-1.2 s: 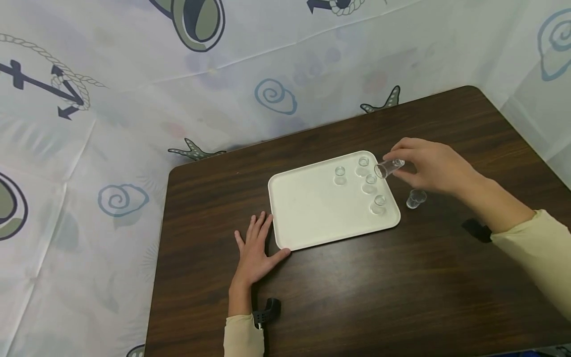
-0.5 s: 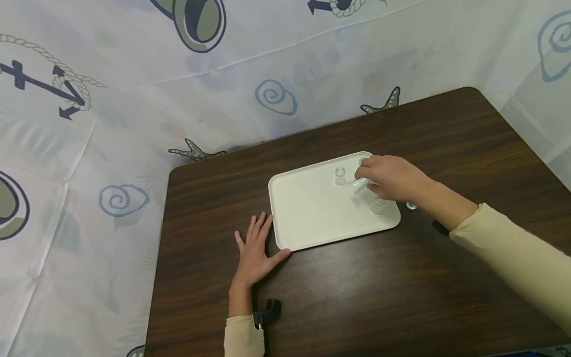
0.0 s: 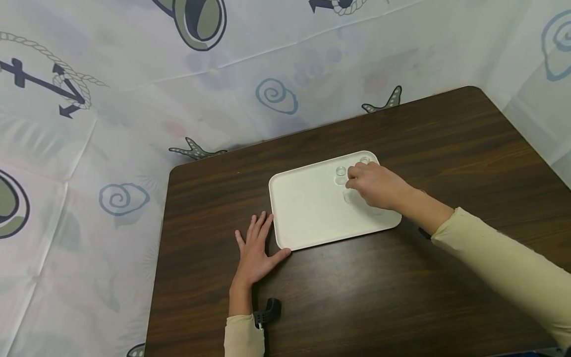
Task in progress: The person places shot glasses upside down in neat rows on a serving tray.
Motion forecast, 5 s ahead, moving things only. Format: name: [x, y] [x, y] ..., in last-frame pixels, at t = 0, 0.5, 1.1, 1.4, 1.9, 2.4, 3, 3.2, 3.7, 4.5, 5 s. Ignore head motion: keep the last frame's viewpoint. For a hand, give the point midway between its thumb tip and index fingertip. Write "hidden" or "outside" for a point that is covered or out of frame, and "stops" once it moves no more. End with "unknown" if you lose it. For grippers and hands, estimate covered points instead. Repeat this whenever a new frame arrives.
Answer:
clear shot glass: [417, 198] [417, 198] [417, 198] [417, 198] [417, 198] [417, 198] [417, 198] [417, 198] [417, 199] [419, 197] [420, 179]
right hand: [346, 188] [344, 190] [341, 192] [340, 191] [336, 191] [373, 167] [420, 170] [419, 180] [408, 201] [406, 199] [409, 183]

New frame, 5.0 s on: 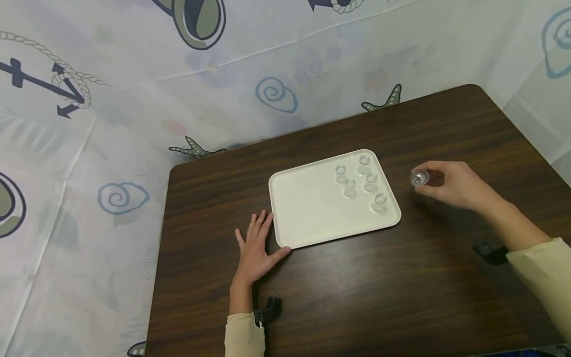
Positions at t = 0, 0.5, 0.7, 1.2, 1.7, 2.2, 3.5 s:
clear shot glass: [419, 178] [388, 172] [370, 183] [356, 202] stops
right hand: [408, 181] [381, 176] [366, 184] [352, 201] [349, 205] [346, 205] [349, 195]

